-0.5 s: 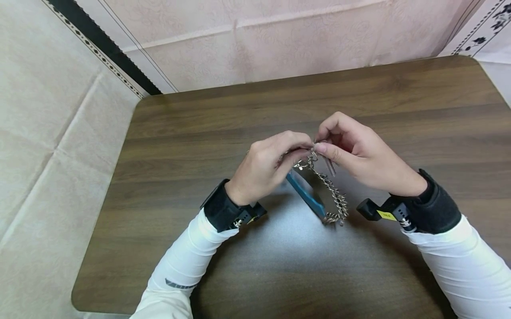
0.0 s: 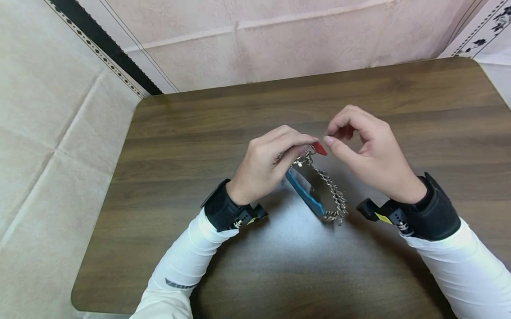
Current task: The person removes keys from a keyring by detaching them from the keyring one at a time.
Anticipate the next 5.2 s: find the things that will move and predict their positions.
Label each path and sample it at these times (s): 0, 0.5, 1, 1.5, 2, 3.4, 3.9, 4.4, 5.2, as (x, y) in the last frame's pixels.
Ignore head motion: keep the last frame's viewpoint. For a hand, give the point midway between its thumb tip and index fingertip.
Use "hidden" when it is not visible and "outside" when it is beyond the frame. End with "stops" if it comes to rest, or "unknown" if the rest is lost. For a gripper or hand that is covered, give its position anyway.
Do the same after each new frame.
metal key holder with blue handle, clips and tagged keys: (315, 186) (318, 180) stops
key with red tag: (318, 148) (313, 140) (313, 139) (313, 137) (308, 141) (311, 142) (312, 141) (310, 143) (306, 141)
right hand: (323, 140) (313, 153) (313, 152) (315, 149) (316, 150) (313, 154) (313, 151) stops

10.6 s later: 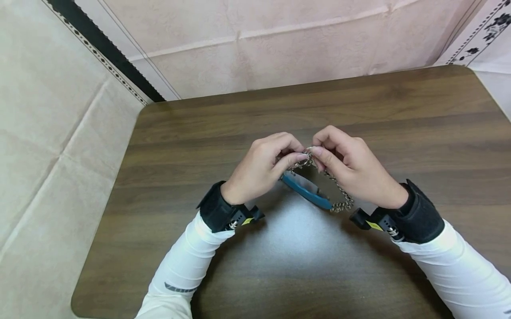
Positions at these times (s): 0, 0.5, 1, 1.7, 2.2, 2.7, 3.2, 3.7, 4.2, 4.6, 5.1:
key with red tag: hidden (297, 146) (286, 146) (278, 148) (270, 155) hidden hidden hidden hidden hidden hidden
left hand: (303, 157) (290, 145) (283, 142) (280, 144) (275, 145) (273, 151) (267, 156) (270, 147) (299, 154) (299, 157) (294, 148)
right hand: (312, 152) (312, 151) (311, 152) (313, 153) (318, 152) (319, 150) (315, 154) (313, 156) (311, 158) stops

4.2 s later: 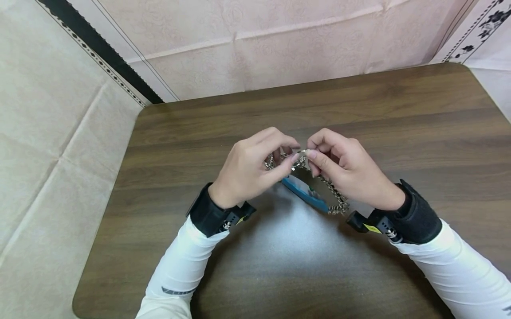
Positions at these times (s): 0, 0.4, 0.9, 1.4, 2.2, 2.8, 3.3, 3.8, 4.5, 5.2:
metal key holder with blue handle, clips and tagged keys: (310, 183) (309, 187) (307, 187) (295, 183) (283, 176) (281, 176) (284, 178) (290, 184) (302, 204) (310, 196)
left hand: (295, 153) (296, 156) (290, 148) (281, 138) (276, 134) (276, 133) (278, 134) (283, 137) (297, 154) (303, 164)
right hand: (307, 157) (304, 161) (306, 158) (298, 161) (289, 180) (293, 184) (290, 187) (296, 175) (298, 175) (303, 166)

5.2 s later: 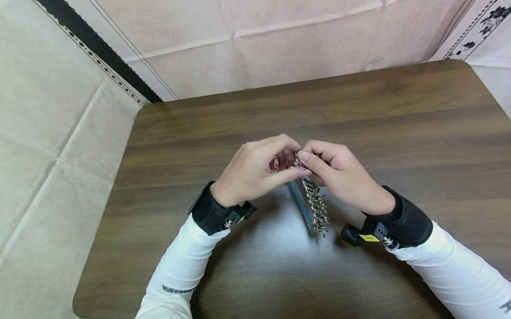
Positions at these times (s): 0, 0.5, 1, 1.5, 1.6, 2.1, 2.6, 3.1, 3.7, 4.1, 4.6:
metal key holder with blue handle, clips and tagged keys: (307, 195) (299, 196) (299, 194) (298, 184) (298, 184) (298, 183) (298, 186) (299, 184) (298, 185) (297, 185) (294, 181)
left hand: (300, 163) (296, 168) (297, 162) (294, 157) (294, 156) (294, 153) (294, 153) (294, 149) (296, 150) (297, 149) (293, 146)

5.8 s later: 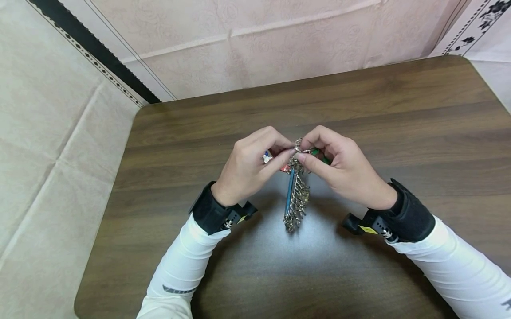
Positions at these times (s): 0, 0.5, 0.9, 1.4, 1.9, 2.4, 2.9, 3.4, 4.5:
right hand: (298, 155) (297, 154) (298, 155) (296, 156) (297, 155) (298, 156) (302, 149) stops

